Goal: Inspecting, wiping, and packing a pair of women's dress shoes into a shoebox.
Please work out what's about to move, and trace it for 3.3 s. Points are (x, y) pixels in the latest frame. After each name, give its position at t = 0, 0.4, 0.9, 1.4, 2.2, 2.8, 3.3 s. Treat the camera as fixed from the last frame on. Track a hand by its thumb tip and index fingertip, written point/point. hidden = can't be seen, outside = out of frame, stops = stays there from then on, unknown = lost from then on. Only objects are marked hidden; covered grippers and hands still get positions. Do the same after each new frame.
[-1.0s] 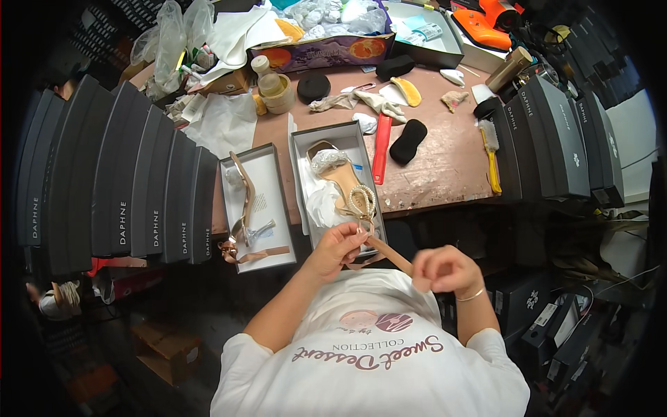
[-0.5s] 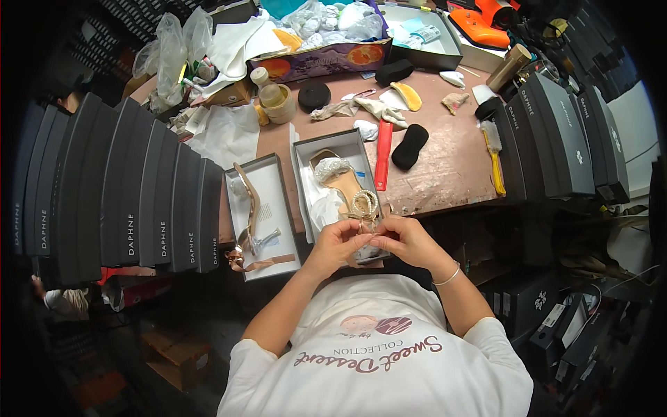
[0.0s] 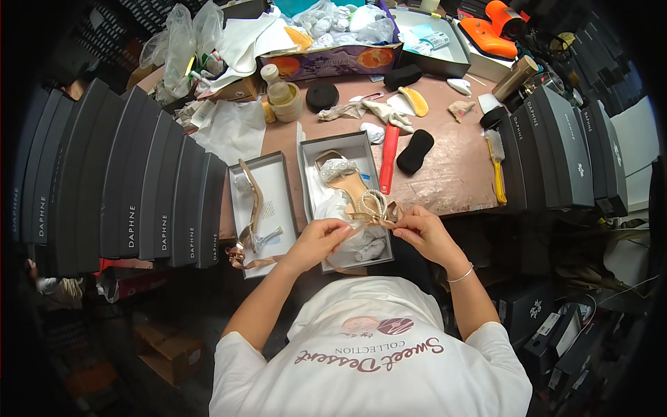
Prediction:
rose-gold satin shoe ribbon: (375, 220) (377, 231) (372, 234) (373, 220) (385, 214) (366, 226) (372, 212)
left hand: (350, 232)/(352, 234) (345, 247)/(344, 246) (331, 235)/(330, 232) (329, 228)/(335, 234) (365, 212)/(376, 205) (373, 231)/(377, 221) (371, 219)/(373, 212)
right hand: (396, 234)/(400, 231) (404, 238)/(407, 235) (406, 248)/(406, 242) (408, 244)/(411, 237) (409, 241)/(408, 232) (372, 225)/(369, 215) (379, 211)/(381, 208)

